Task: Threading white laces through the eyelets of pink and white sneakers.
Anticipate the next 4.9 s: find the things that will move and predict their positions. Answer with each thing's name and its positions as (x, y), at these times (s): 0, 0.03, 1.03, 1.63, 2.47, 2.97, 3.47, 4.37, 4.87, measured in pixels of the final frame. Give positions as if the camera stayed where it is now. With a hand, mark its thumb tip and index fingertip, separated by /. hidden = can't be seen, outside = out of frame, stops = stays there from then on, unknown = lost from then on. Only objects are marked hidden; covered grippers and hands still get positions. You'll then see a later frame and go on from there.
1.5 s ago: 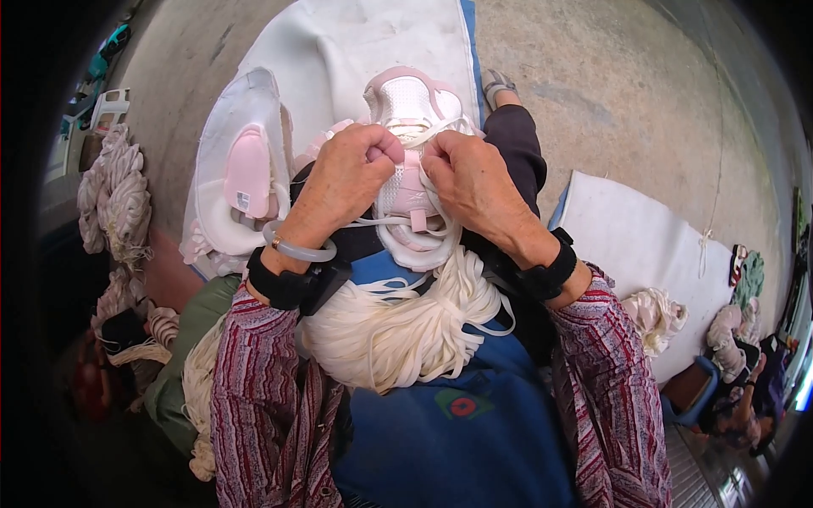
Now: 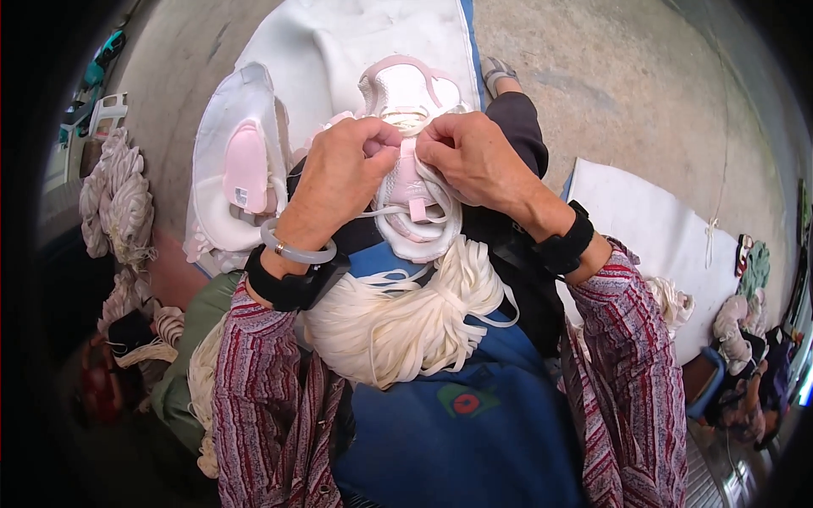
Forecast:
white shoelace: (406, 124) (407, 124) (410, 125) (408, 126) (406, 141) (392, 131) (402, 139) (410, 130) (407, 130)
left hand: (389, 153)/(390, 143) (390, 152)/(391, 142) (390, 153)/(389, 146) (389, 149)/(389, 145) (333, 158)/(334, 192) (124, 218)/(126, 213) (90, 306)/(88, 286) (391, 142)/(385, 136) (380, 135)/(375, 139)
right hand: (420, 151)/(429, 165) (421, 150)/(430, 161) (437, 146)/(441, 148) (429, 144)/(433, 148) (390, 232)/(381, 188) (490, 200)/(477, 229) (649, 143)/(630, 163) (425, 144)/(433, 136) (444, 141)/(450, 134)

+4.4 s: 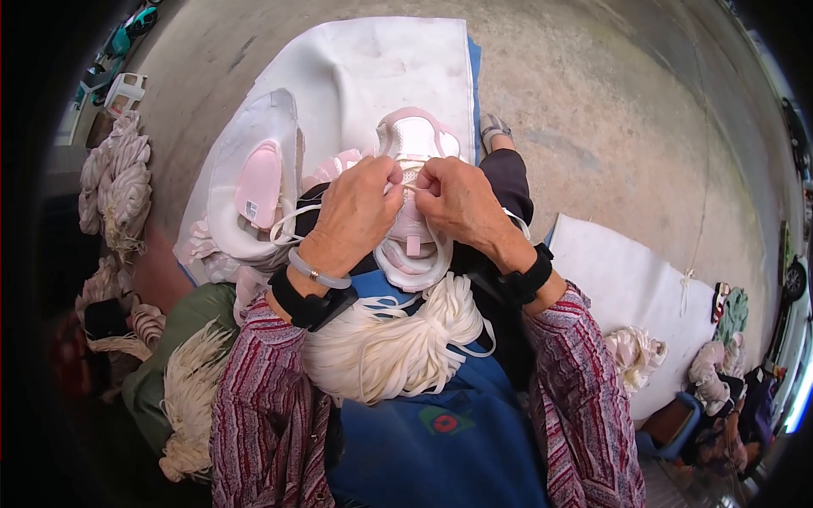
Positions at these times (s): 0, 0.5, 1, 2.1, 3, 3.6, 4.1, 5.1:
left hand: (393, 186)/(389, 179) (384, 177)/(378, 181) (381, 181)/(376, 190) (388, 201)/(377, 189) (342, 197)/(343, 192) (401, 259)/(401, 254) (392, 241)/(406, 240) (392, 236)/(411, 240)
right hand: (422, 190)/(429, 184) (438, 190)/(444, 184) (435, 188)/(432, 178) (439, 189)/(439, 176) (433, 214)/(442, 203) (428, 235)/(448, 218) (447, 234)/(458, 221) (453, 241)/(462, 228)

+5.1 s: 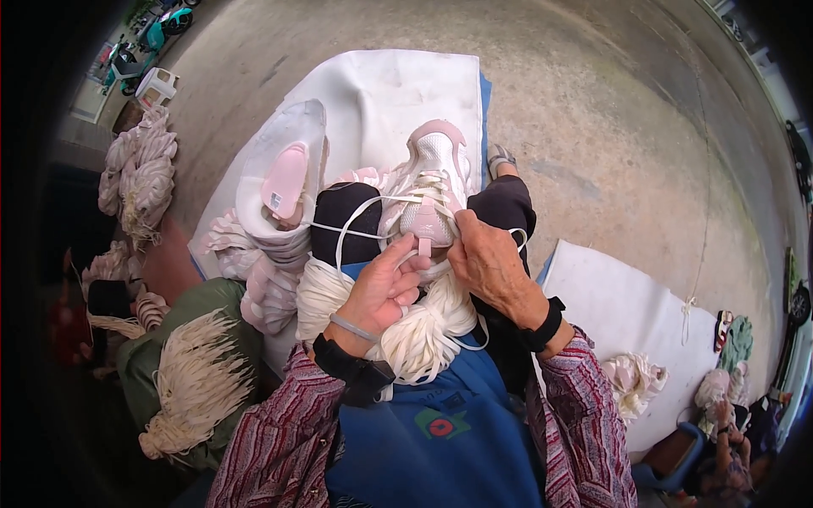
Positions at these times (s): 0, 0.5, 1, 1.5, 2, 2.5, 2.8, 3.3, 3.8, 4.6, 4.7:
pink and white sneaker upper: (426, 203) (431, 202) (426, 200) (429, 195) (436, 198) (435, 205) (437, 206) (441, 199) stops
left hand: (402, 236)/(420, 243) (413, 237)/(428, 237) (414, 218)/(425, 225) (423, 220)/(431, 216) (429, 240)/(434, 225) (426, 242)/(437, 240) (429, 242)/(437, 244) (415, 228)/(436, 231) (407, 218)/(433, 218) (405, 231)/(429, 239) (402, 235)/(426, 243)
right hand: (457, 245)/(467, 234) (462, 241)/(465, 227) (464, 240)/(465, 229) (472, 256)/(466, 222) (461, 266)/(462, 231) (455, 220)/(453, 210) (468, 222)/(472, 212) (471, 225)/(474, 217) (453, 238)/(466, 212) (467, 260)/(470, 252) (465, 256)/(468, 248)

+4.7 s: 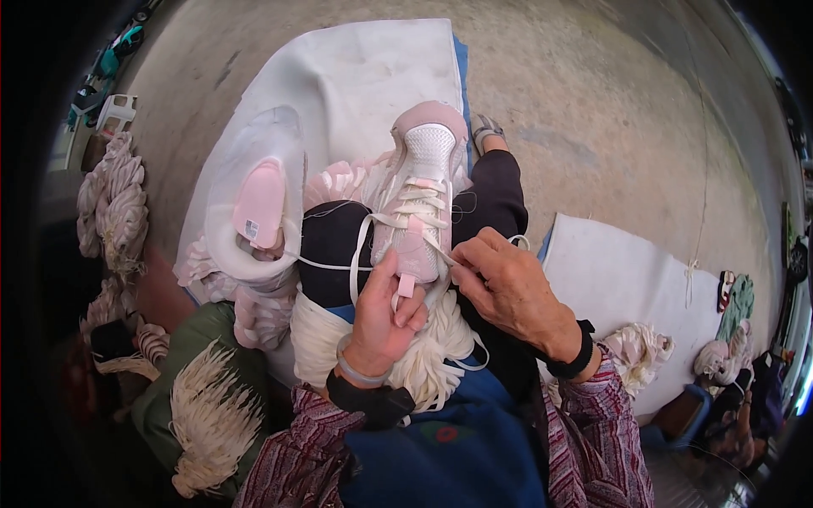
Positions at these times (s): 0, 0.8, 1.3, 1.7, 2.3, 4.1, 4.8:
left hand: (384, 253)/(412, 258) (118, 253)/(126, 229) (367, 246)/(363, 245) (355, 234)/(354, 225) (368, 217)/(370, 220) (384, 225)/(382, 220) (388, 227)/(382, 225)
right hand: (459, 274)/(461, 263) (534, 248)/(535, 241) (471, 249)/(466, 230) (505, 249)/(494, 231) (503, 282)/(491, 266) (477, 241)/(474, 234) (460, 250)/(464, 246)

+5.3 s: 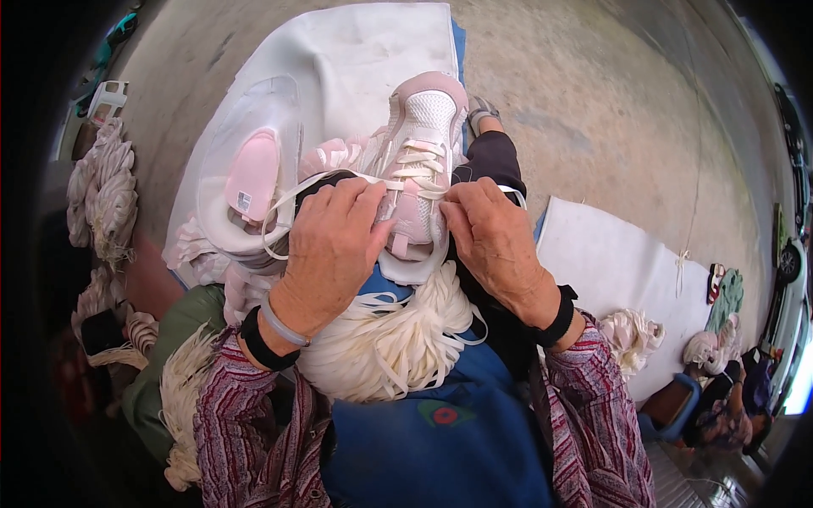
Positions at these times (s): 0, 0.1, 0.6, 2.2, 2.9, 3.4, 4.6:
left hand: (384, 224)/(381, 190) (386, 227)/(381, 185) (365, 207)/(376, 171) (387, 269)/(387, 260) (361, 291)/(368, 277) (353, 267)/(376, 265) (302, 218)/(307, 211)
right hand: (444, 215)/(456, 200) (441, 229)/(462, 204) (467, 215)/(471, 187) (440, 214)/(443, 200) (365, 351)/(363, 339) (419, 285)/(412, 255) (515, 252)/(511, 248)

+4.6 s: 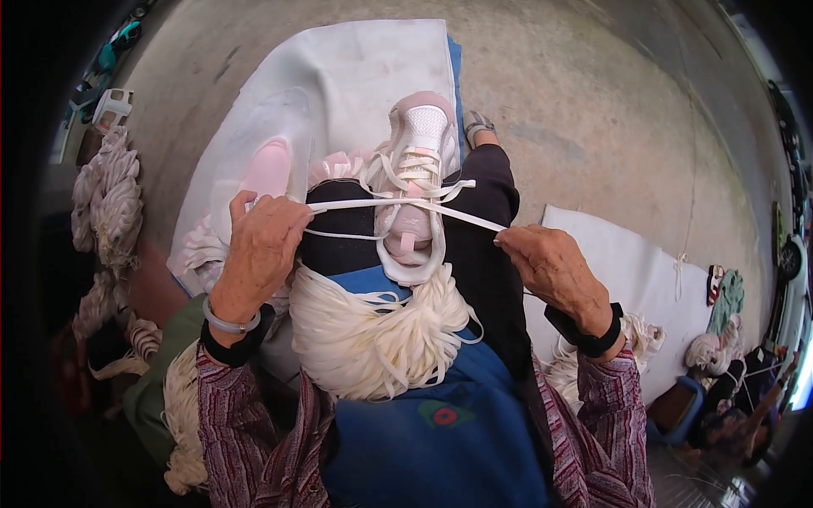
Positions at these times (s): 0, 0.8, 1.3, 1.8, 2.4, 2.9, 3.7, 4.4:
white shoelace: (413, 192) (408, 188) (409, 185) (411, 184) (411, 184) (411, 184) (407, 167) (412, 174)
left hand: (310, 217)/(315, 211) (358, 207)/(358, 203) (363, 204)/(362, 201) (382, 207)/(377, 202) (384, 229)/(374, 206) (373, 222)/(375, 202) (393, 137)/(382, 136) (400, 270)/(400, 253)
right hand: (508, 248)/(505, 245) (448, 217)/(447, 211) (449, 217)/(448, 213) (450, 216)/(452, 209) (433, 237)/(449, 222) (425, 238)/(428, 213) (391, 147)/(389, 147) (464, 161)/(464, 145)

